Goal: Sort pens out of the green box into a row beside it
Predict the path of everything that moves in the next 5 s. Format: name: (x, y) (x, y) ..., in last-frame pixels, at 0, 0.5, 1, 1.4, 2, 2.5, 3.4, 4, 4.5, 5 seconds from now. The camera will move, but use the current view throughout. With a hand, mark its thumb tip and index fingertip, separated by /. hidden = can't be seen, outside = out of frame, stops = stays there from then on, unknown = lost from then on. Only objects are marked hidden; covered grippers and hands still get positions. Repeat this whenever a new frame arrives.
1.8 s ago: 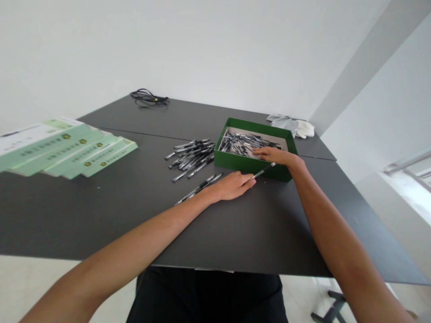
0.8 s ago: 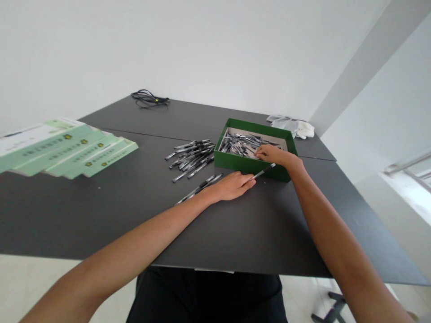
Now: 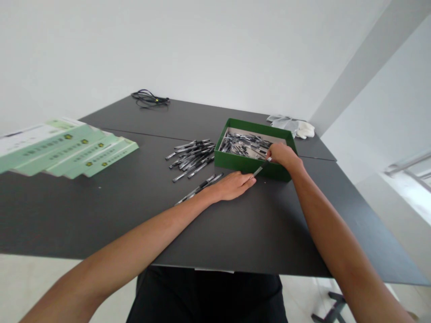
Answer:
clear pen with black grip: (259, 170) (253, 164) (251, 158) (251, 158) (251, 158) (251, 158) (250, 156) (248, 156) (253, 158) (261, 168)
left hand: (257, 181)/(248, 188) (252, 167)/(244, 183) (249, 163)/(242, 181) (248, 163)/(243, 181) (249, 164)/(242, 182) (249, 164)/(243, 182) (247, 162)/(243, 175) (247, 162)/(246, 173) (251, 167)/(250, 178) (254, 174)/(251, 180)
right hand: (270, 159)/(268, 159) (264, 134)/(263, 135) (290, 117)/(279, 124) (292, 116)/(279, 123) (291, 115)/(277, 123) (290, 118)/(280, 125) (289, 118)/(280, 127) (266, 128)/(258, 144) (267, 150)/(263, 149) (263, 155)/(260, 151)

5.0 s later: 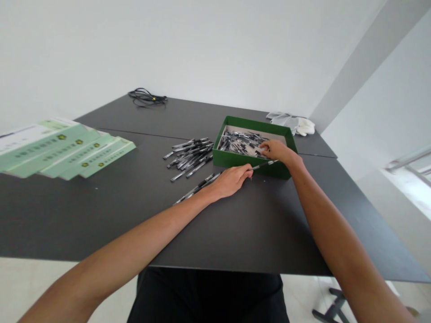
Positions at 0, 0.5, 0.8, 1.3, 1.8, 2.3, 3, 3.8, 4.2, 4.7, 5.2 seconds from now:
clear pen with black grip: (260, 166) (254, 162) (253, 162) (256, 164) (255, 164) (254, 163) (246, 152) stops
left hand: (253, 172)/(250, 178) (253, 174)/(247, 177) (252, 179)/(245, 176) (254, 184)/(245, 179) (252, 179)/(246, 179) (254, 176)/(247, 178) (243, 158)/(240, 174) stops
right hand: (263, 152)/(259, 149) (263, 156)/(258, 156) (264, 156)/(262, 155) (270, 156)/(269, 152) (271, 156)/(272, 150) (265, 151)/(266, 153) (260, 128)/(263, 132) (255, 139)/(252, 142) (255, 140)/(255, 145) (253, 141)/(258, 151) (254, 140)/(254, 145)

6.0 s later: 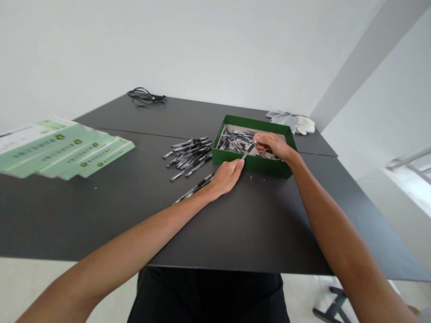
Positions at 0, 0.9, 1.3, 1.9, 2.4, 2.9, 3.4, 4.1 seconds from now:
right hand: (254, 138)/(260, 146) (253, 139)/(261, 149) (253, 144)/(264, 149) (257, 130)/(256, 145) (262, 151)/(257, 147) (264, 156)/(258, 154) stops

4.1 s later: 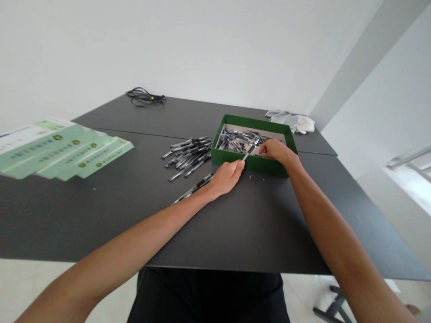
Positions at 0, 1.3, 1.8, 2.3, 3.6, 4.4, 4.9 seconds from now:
clear pen with black grip: (249, 152) (247, 151) (246, 152) (247, 152) (240, 141) (213, 164) (199, 176)
left hand: (245, 161)/(240, 176) (243, 159)/(239, 176) (243, 160)/(239, 176) (244, 161)/(240, 176) (249, 172)/(246, 178) (248, 179)/(247, 183) (249, 179)/(247, 183)
right hand: (265, 156)/(260, 154) (263, 124)/(259, 131) (254, 135)/(253, 140) (254, 139)/(251, 144) (237, 131)/(237, 138) (227, 150)/(219, 135) (264, 152)/(261, 144)

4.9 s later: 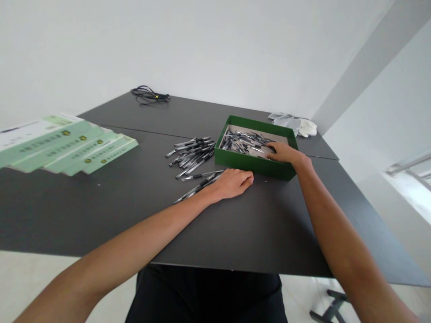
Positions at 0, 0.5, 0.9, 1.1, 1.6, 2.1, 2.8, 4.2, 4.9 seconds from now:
clear pen with black grip: hidden hidden hidden hidden (264, 143) (262, 138) (267, 133) (273, 123) (270, 129)
thin black ink refill: hidden hidden hidden hidden hidden hidden (264, 141) (267, 132) (269, 154)
left hand: (252, 179)/(249, 184) (252, 179)/(250, 184) (252, 179)/(250, 184) (253, 179)/(250, 183) (252, 179)/(250, 184) (252, 179)/(250, 183) (252, 180)/(250, 183) (252, 180)/(250, 184) (255, 176)/(254, 176)
right hand: (267, 154)/(264, 146) (268, 158)/(263, 155) (265, 156)/(262, 153) (264, 155)/(261, 146) (265, 148)/(261, 146) (263, 144)/(261, 143) (266, 136)/(264, 135) (271, 126)/(270, 127) (268, 140)/(265, 138)

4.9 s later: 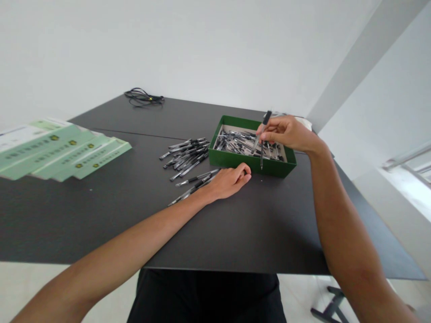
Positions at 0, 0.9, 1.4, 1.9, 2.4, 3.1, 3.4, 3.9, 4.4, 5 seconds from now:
clear pen with black grip: (262, 128) (246, 171) (244, 172) (243, 166) stops
thin black ink refill: (262, 153) (258, 168) (254, 158) (248, 122) (270, 103) (255, 127) (253, 131) hidden hidden hidden
left hand: (250, 176)/(249, 176) (252, 174)/(250, 175) (250, 172)/(253, 177) (248, 174)/(244, 184) stops
right hand: (259, 139)/(257, 137) (252, 158)/(251, 156) (253, 147)/(253, 148) (265, 129)/(266, 123) (261, 125)/(258, 125) (249, 151)/(248, 147) (249, 154)/(246, 149) (252, 148)/(249, 144) (268, 141)/(262, 143) (260, 156)/(253, 151)

